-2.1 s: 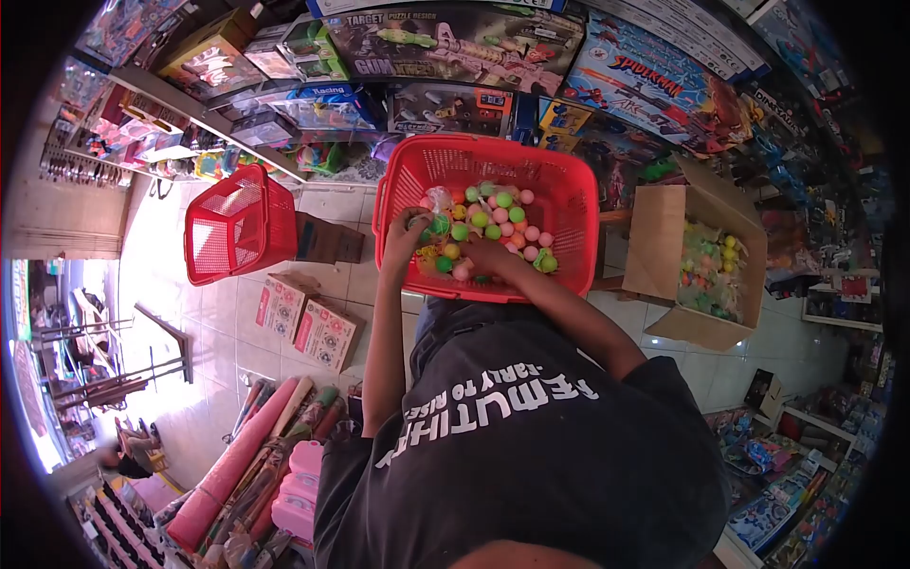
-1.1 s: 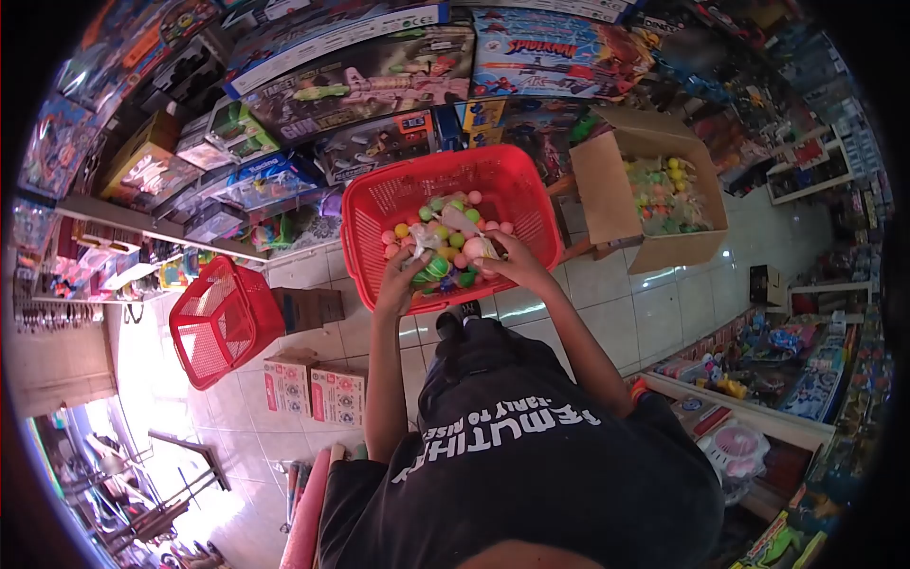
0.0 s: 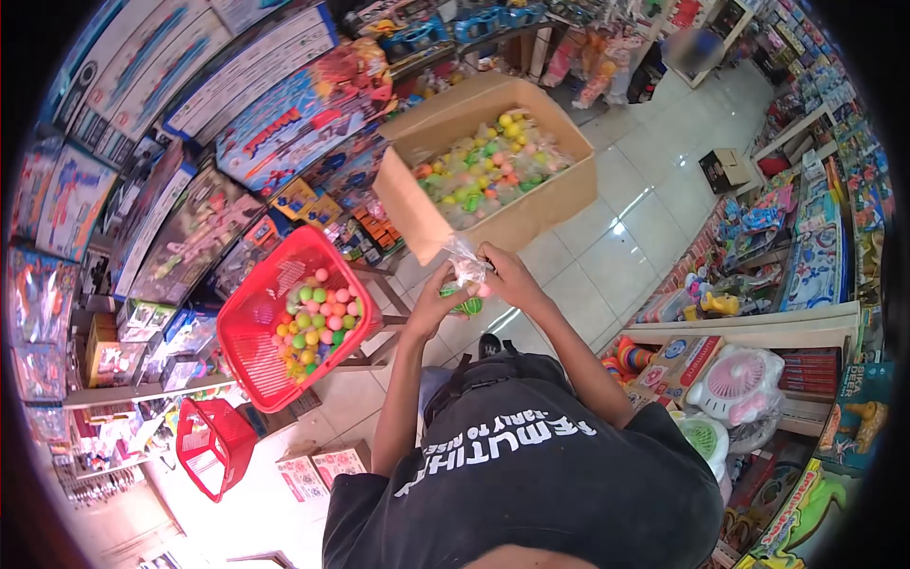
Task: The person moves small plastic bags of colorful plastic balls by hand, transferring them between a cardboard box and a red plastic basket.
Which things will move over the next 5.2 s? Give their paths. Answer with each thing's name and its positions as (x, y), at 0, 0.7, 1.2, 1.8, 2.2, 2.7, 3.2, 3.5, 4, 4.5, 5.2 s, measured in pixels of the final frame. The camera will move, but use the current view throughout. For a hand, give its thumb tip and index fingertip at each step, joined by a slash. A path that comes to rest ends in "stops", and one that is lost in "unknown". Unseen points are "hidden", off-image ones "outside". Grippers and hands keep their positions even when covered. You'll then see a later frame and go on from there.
clear bag with green ribbed toy balls: (464, 300) (520, 222) (524, 153) (502, 152) (516, 152) (530, 169) stops
clear bag with pink balls: (471, 275) (537, 200) (531, 129) (530, 179) (530, 186) hidden hidden hidden hidden hidden (541, 184)
left hand: (475, 288)/(467, 260) (531, 216)/(529, 198) (523, 139)/(516, 133) (496, 138)/(506, 149) (515, 144)/(510, 157) (527, 156)/(524, 170) (531, 180)/(531, 173) (532, 178)/(535, 163) (527, 177)/(524, 160) (529, 184)/(523, 171) (519, 169)/(514, 165)
right hand: (480, 272)/(485, 263) (551, 212)/(550, 196) (547, 140)/(545, 132) (537, 182)/(532, 177) (535, 194)/(537, 196) (540, 196)/(542, 196) (536, 190)/(547, 193) (535, 197)/(542, 200) (548, 185)/(548, 182) (547, 190)/(541, 180) (565, 158)/(565, 160)

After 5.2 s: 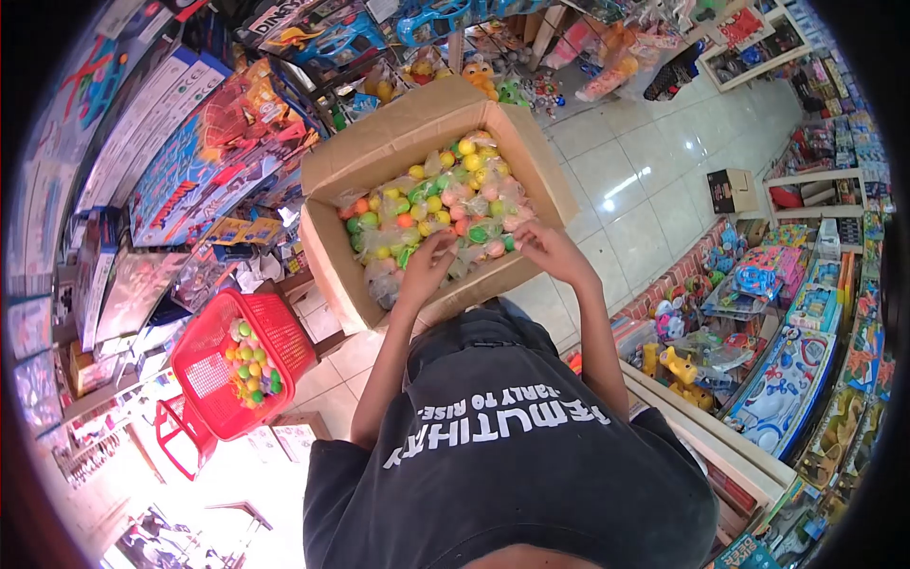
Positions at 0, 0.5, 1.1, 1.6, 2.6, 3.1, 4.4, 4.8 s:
left hand: (456, 251)/(454, 239) (476, 339)/(481, 338) (427, 392)/(425, 389) (376, 430)/(379, 427) (224, 395)/(224, 385) (244, 361)/(243, 353) (233, 362)/(237, 356) (230, 364)/(234, 360)
right hand: (519, 249)/(520, 244) (511, 328)/(517, 331) (497, 346)/(501, 346) (407, 384)/(411, 379) (275, 350)/(276, 334) (273, 344)/(266, 320) (255, 363)/(254, 350) (302, 367)/(303, 356)

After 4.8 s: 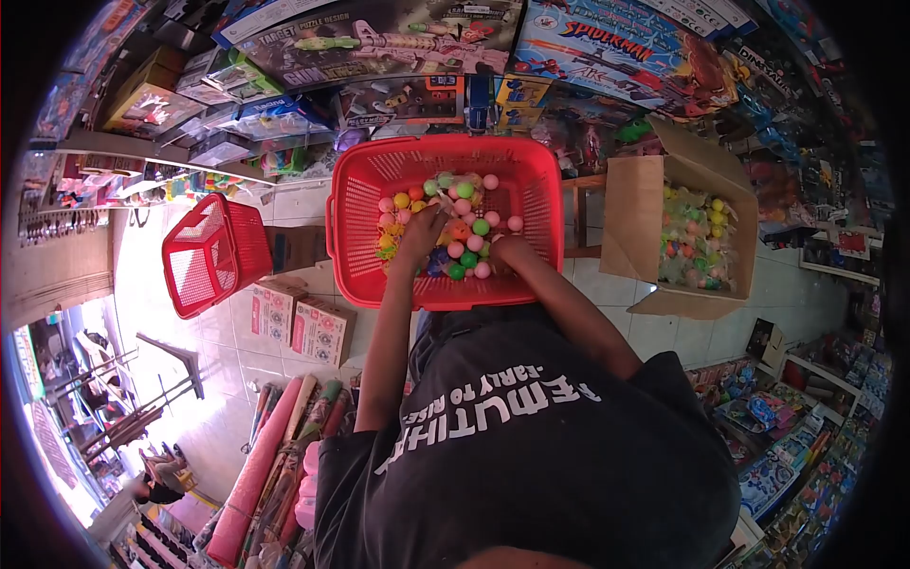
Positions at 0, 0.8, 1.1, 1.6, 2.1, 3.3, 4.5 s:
clear bag with orange balls: (455, 229) (451, 241) (457, 263) (441, 288) (481, 305) (678, 358) (712, 229)
clear bag with yellow and blue ball toy: (503, 253) (492, 256) (486, 242) (444, 253) (514, 269) (713, 345) (702, 251)
left hand: (446, 213)/(443, 211) (455, 217)/(455, 215) (467, 218)/(473, 218) (437, 227)/(459, 228) (505, 248)/(517, 257) (709, 329)/(699, 336) (716, 218)/(712, 218)
right hand: (501, 269)/(499, 258) (496, 260)/(501, 250) (493, 237)/(495, 229) (464, 271)/(468, 240) (532, 280)/(531, 266) (712, 356)/(718, 344) (704, 258)/(710, 252)

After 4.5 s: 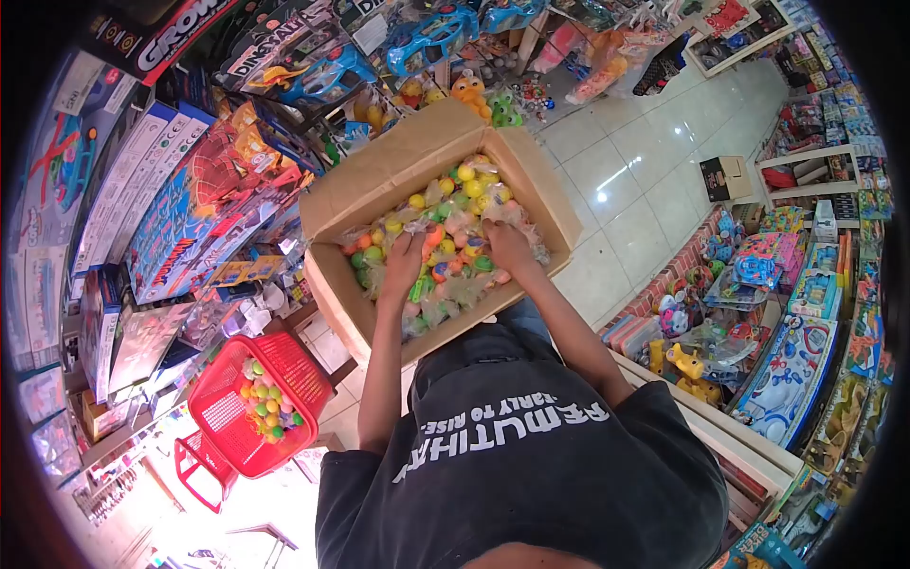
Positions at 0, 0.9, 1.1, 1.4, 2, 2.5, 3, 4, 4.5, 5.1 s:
clear bag with orange balls: (431, 242) (472, 217) (470, 224) (466, 228) (465, 226) hidden hidden (468, 229) hidden hidden
left hand: (420, 231)/(429, 225) (469, 220)/(463, 202) (468, 232)/(460, 219) (464, 238)/(461, 226) (460, 239)/(460, 220) (462, 240)/(458, 224) (462, 242)/(460, 225) (458, 377)/(459, 369) (424, 416)/(423, 413) (359, 459)/(362, 454)
right hand: (487, 249)/(490, 234) (486, 282)/(473, 246) (485, 282)/(474, 245) (485, 274)/(476, 240) (483, 265)/(484, 230) (475, 262)/(474, 223) (477, 271)/(478, 227) (497, 360)/(496, 361) (491, 377)/(492, 374) (378, 434)/(382, 428)

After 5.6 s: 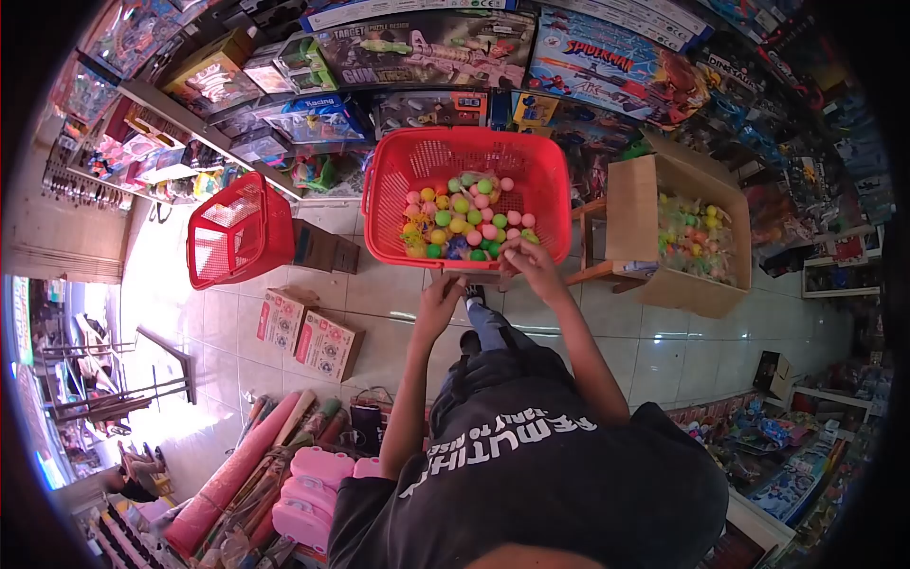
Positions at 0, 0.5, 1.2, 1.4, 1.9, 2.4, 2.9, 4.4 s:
clear bag with green balls: (472, 184) (475, 188) (470, 180) (476, 170) (458, 167) (458, 187) (458, 187) (515, 262)
clear bag with yellow balls: hidden hidden hidden hidden (430, 182) (417, 193) (416, 195) (486, 263)
left hand: (462, 283)/(463, 279) (486, 206)/(487, 193) (481, 204)/(488, 182) (482, 198)/(480, 171) (451, 190)/(447, 173) (413, 176)/(421, 181) (414, 179)/(422, 188) (509, 236)/(522, 246)
right hand: (509, 254)/(501, 253) (494, 193)/(497, 187) (501, 195)/(505, 185) (500, 177)/(503, 173) (450, 171)/(451, 172) (462, 194)/(465, 182) (460, 189)/(465, 178) (536, 277)/(523, 247)

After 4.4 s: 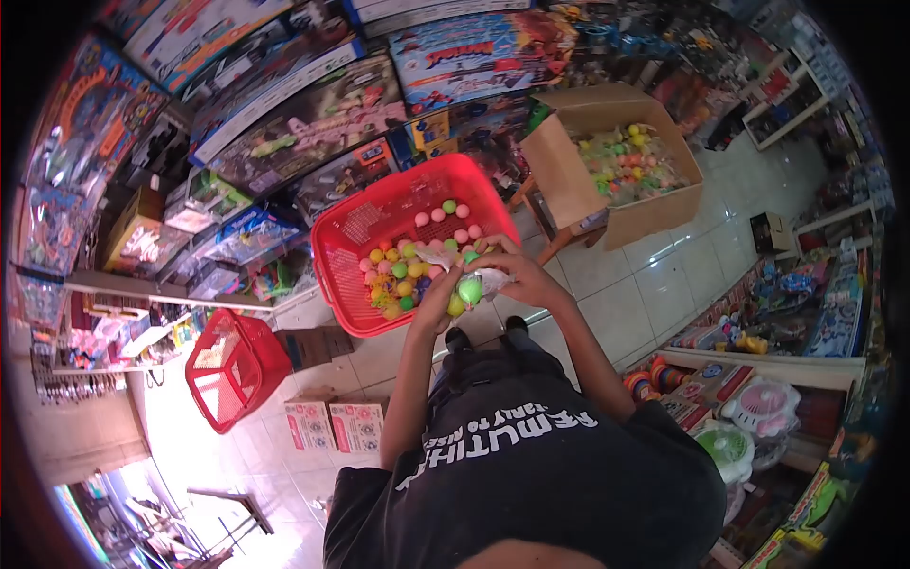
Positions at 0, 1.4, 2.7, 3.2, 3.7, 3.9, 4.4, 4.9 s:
clear bag with green balls: (473, 283) (694, 187) (639, 144) (638, 141) (635, 143) stops
clear bag with yellow balls: (451, 296) (737, 151) (674, 92) (672, 101) (672, 100) (666, 97) (666, 97) hidden
left hand: (458, 263)/(475, 264) (659, 178)/(656, 177) (629, 132)/(628, 125) (623, 145)/(623, 131) (624, 146)/(623, 131) (625, 153)/(623, 141) (643, 150)/(638, 142) (647, 257)/(647, 261)
right hand: (498, 287)/(473, 268) (699, 195)/(697, 186) (635, 166)/(635, 145) (635, 167)/(635, 145) (632, 177)/(631, 150) (634, 178)/(634, 151) (653, 170)/(653, 155) (675, 235)/(673, 246)

